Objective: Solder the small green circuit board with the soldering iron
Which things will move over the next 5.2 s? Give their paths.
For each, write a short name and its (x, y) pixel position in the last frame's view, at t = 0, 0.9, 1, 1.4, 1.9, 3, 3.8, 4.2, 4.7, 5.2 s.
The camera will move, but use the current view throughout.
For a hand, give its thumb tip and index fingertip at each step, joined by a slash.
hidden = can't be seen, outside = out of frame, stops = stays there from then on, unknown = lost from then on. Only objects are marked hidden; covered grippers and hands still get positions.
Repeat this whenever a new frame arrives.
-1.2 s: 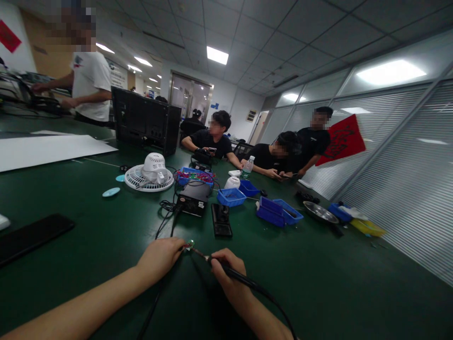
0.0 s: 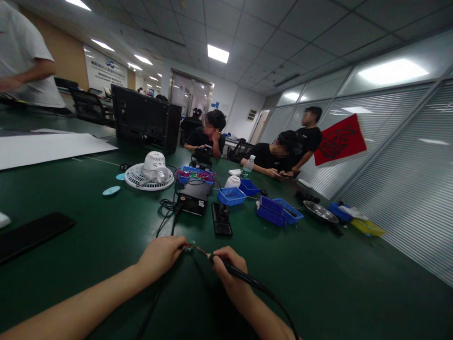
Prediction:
right hand: (215, 257)/(213, 262) (215, 259)/(213, 264) (215, 258)/(213, 264) (216, 257)/(215, 262) (213, 259)/(213, 258) (214, 252)/(210, 252) (219, 254)/(213, 258) stops

